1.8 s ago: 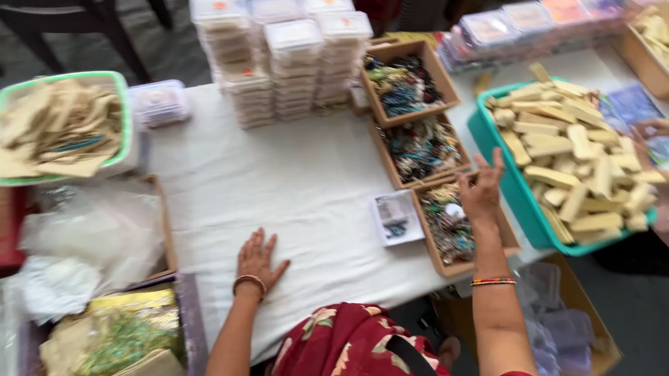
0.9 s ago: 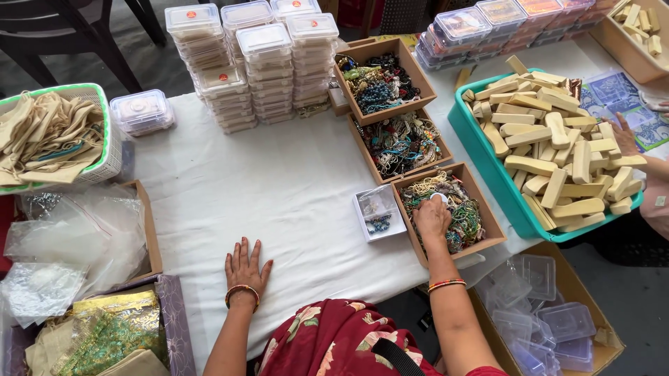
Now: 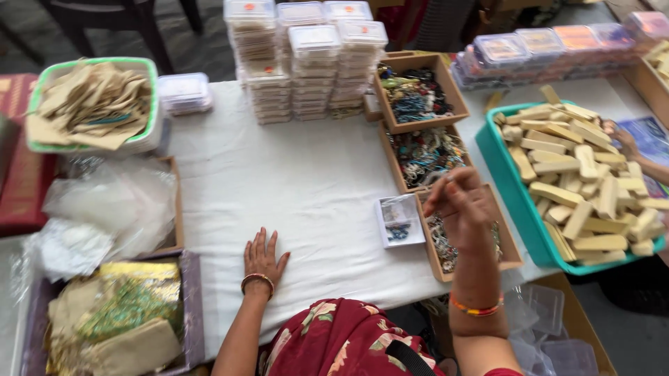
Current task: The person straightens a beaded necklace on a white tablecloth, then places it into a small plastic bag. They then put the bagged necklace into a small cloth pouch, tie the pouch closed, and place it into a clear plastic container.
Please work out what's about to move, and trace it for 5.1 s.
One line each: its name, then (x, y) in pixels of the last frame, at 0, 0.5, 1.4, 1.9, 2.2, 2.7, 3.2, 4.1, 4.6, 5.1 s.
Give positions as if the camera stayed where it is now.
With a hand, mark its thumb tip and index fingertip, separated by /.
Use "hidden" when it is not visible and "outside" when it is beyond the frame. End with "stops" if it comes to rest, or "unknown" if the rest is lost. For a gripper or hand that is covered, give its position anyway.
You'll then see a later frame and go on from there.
grey-green beaded necklace: (432, 181) (301, 191) (300, 203) (295, 204) (297, 204) (297, 204) (298, 205) (301, 206) (299, 204) (297, 195)
left hand: (287, 255)/(274, 234) (266, 246)/(241, 226) (249, 241)/(227, 220) (250, 236)/(221, 216) (250, 235)/(217, 216) (249, 236)/(214, 217) (253, 237)/(220, 219) stops
right hand: (452, 183)/(450, 181) (328, 232)/(335, 217) (253, 245)/(249, 218) (302, 199)/(315, 175) (277, 224)/(284, 195) (263, 239)/(264, 210) (344, 190)/(351, 175) (259, 229)/(262, 198) (312, 193)/(330, 171) (319, 190)/(332, 169)

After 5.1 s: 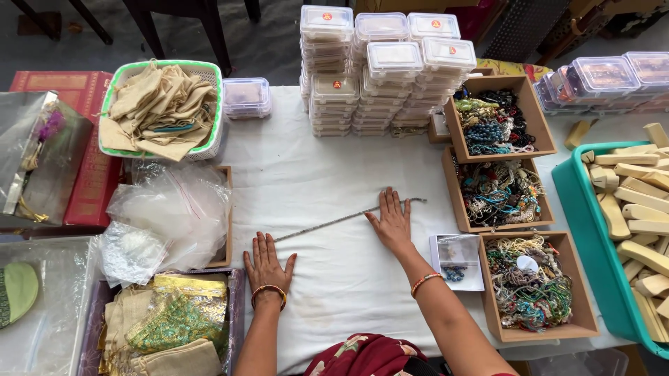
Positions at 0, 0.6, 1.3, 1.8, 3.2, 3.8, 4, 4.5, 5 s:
grey-green beaded necklace: (345, 218) (344, 219) (341, 220) (345, 225) (311, 212) (331, 226) (336, 231) (334, 240) (346, 234)
left hand: (294, 255)/(267, 233) (294, 255)/(270, 234) (292, 256)/(265, 236) (289, 258)/(263, 238) (290, 255)/(267, 235) (312, 255)/(302, 234) (309, 250)/(310, 239) (304, 246)/(303, 243) (304, 255)/(309, 231)
right hand: (367, 213)/(383, 191) (356, 226)/(362, 200) (340, 237)/(349, 209) (306, 250)/(312, 221) (313, 226)/(314, 209) (358, 241)/(366, 240) (366, 239)/(371, 236) (348, 242)/(354, 221) (314, 255)/(321, 222)

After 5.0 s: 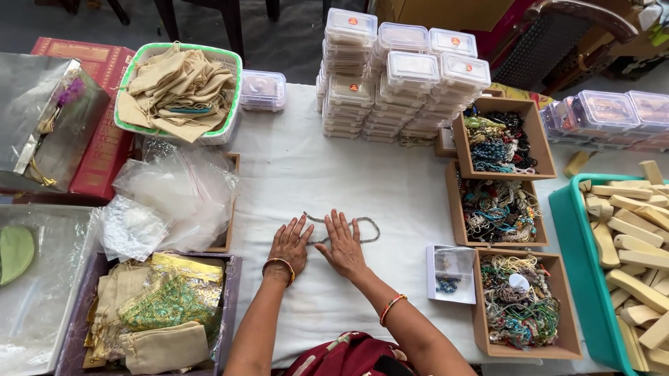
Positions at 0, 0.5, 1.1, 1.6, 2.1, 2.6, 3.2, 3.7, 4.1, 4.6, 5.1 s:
grey-green beaded necklace: (348, 230) (352, 230) (348, 231) (321, 232) (320, 233) (323, 234) (325, 233) (321, 231) (314, 234) (327, 243) (323, 238)
left hand: (303, 247)/(311, 223) (306, 244)/(312, 227) (302, 243)/(311, 232) (359, 242)/(354, 216) (282, 222)/(259, 209) (316, 246)/(301, 219) (329, 245)/(319, 218) (297, 243)/(285, 217) (298, 243)/(286, 219) (285, 248)/(293, 240) (286, 258)/(291, 250)
right hand: (314, 247)/(325, 215) (316, 260)/(314, 235) (316, 255)/(324, 225) (357, 248)/(357, 226) (353, 247)/(355, 226) (355, 249)/(356, 228) (354, 247)/(355, 226) (298, 252)/(304, 221) (334, 246)/(341, 220) (362, 240)/(356, 236) (342, 247)/(341, 232)

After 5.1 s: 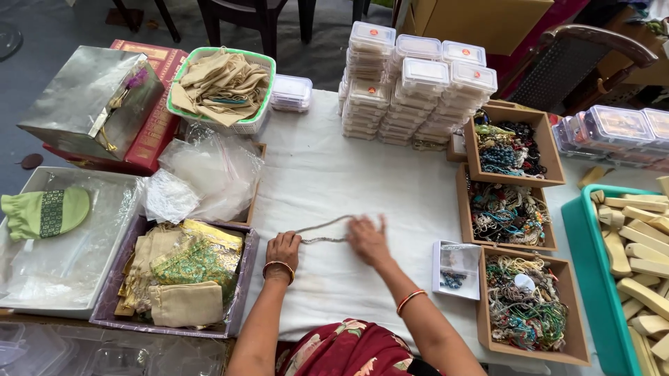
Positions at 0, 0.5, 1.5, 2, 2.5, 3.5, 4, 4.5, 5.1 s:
grey-green beaded necklace: (329, 228) (349, 222) (347, 218) (343, 233) (342, 227) (333, 225) (336, 227) (335, 227) (327, 227)
left hand: (294, 244)/(299, 237) (279, 224)/(281, 219) (364, 233)/(355, 239) (331, 209)/(333, 225) (311, 217)/(309, 215) (291, 227)/(294, 220) (311, 234)/(311, 232) (301, 233)/(301, 232) (298, 232)/(299, 230)
right hand: (347, 237)/(347, 224) (406, 224)/(408, 218) (360, 222)/(361, 221) (351, 258)/(345, 251) (371, 226)/(373, 223) (358, 239)/(358, 228) (357, 237)/(358, 226) (364, 233)/(365, 227) (342, 247)/(350, 220)

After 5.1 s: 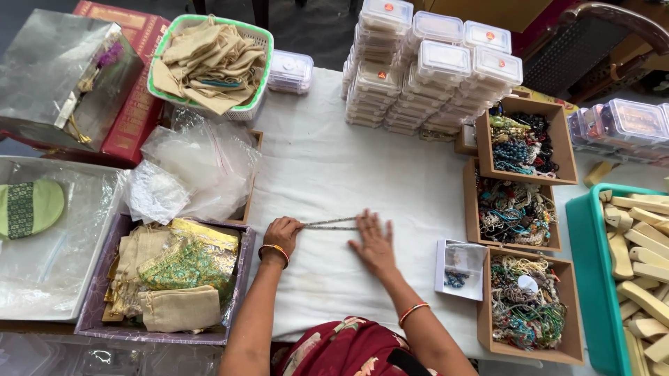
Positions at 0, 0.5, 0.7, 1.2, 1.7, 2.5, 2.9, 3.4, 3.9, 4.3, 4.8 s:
grey-green beaded necklace: (330, 223) (336, 226) (337, 228) (355, 224) (352, 220) (356, 216) (316, 209) (338, 216) (345, 220) (352, 220) (343, 223)
left hand: (300, 228)/(300, 225) (299, 225)/(300, 220) (302, 227)/(301, 224) (295, 221)/(292, 218) (288, 218)/(284, 213) (288, 216)/(284, 213) (292, 215)/(288, 213) (301, 223)/(305, 220) (294, 227)/(311, 206) (297, 227)/(314, 204) (301, 223)/(308, 219)
right hand: (346, 245)/(355, 216) (354, 241)/(344, 232) (394, 227)/(388, 234) (379, 246)/(372, 247) (401, 219)/(417, 205) (398, 208)/(399, 200) (317, 245)/(316, 231) (340, 217)/(340, 204) (322, 234)/(326, 207) (314, 247)/(316, 218) (371, 217)/(376, 198)

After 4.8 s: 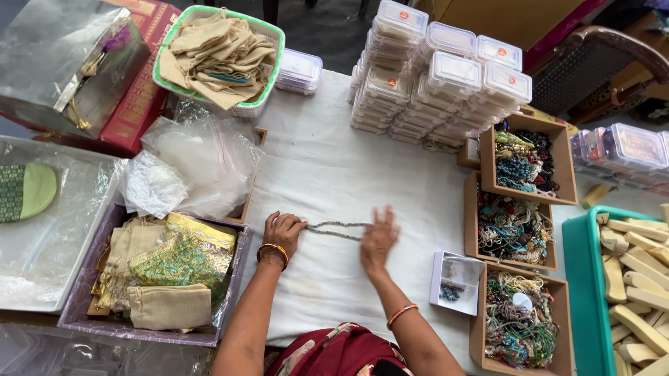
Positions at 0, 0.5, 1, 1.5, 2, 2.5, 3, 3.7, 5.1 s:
grey-green beaded necklace: (339, 230) (340, 228) (374, 218) (379, 233) (371, 240) (369, 231) (384, 246) (376, 227) (380, 231)
left hand: (296, 226)/(304, 223) (298, 227)/(300, 223) (308, 206)/(308, 204) (364, 236)/(360, 235) (374, 225)/(379, 227) (371, 218)/(376, 211) (380, 233)/(385, 234) (353, 197)/(364, 199) (373, 225)/(380, 228)
right hand: (368, 226)/(374, 206) (370, 235)/(379, 214) (392, 231)/(394, 226) (389, 233)/(390, 222) (368, 254)/(392, 230) (371, 248)/(378, 253) (390, 249)/(395, 241) (379, 236)/(381, 235) (382, 253)/(381, 249)

